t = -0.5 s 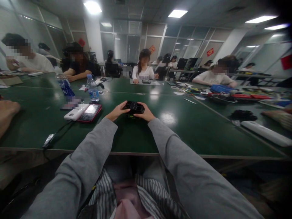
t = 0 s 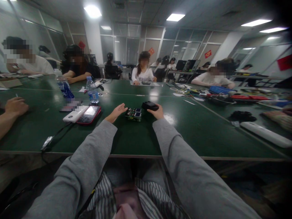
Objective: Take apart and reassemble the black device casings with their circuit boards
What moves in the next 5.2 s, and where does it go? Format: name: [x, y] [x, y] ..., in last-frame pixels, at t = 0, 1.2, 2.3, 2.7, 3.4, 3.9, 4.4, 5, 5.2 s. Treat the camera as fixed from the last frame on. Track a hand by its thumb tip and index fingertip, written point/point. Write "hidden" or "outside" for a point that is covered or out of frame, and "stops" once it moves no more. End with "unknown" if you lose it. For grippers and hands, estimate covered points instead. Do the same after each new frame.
left hand: [128, 109]/[125, 103] [133, 120]/[131, 106] [133, 120]/[131, 106] [133, 120]/[129, 106] [132, 120]/[126, 107] [130, 120]/[128, 107] [133, 120]/[130, 107] [134, 119]/[134, 114] [134, 119]/[134, 114]
right hand: [148, 110]/[155, 104] [144, 114]/[152, 106] stops

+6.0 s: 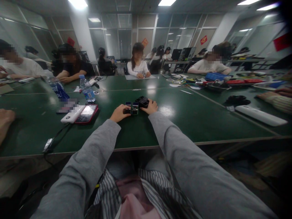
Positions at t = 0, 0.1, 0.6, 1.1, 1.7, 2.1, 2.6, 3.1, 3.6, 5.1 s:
left hand: [130, 115]/[130, 109] [131, 115]/[130, 109] [130, 114]/[129, 108] [135, 114]/[134, 106] [134, 114]/[132, 110] [131, 115]/[130, 107] [130, 113]/[131, 108] [131, 113]/[133, 109] [131, 113]/[133, 109] [131, 108]/[131, 108]

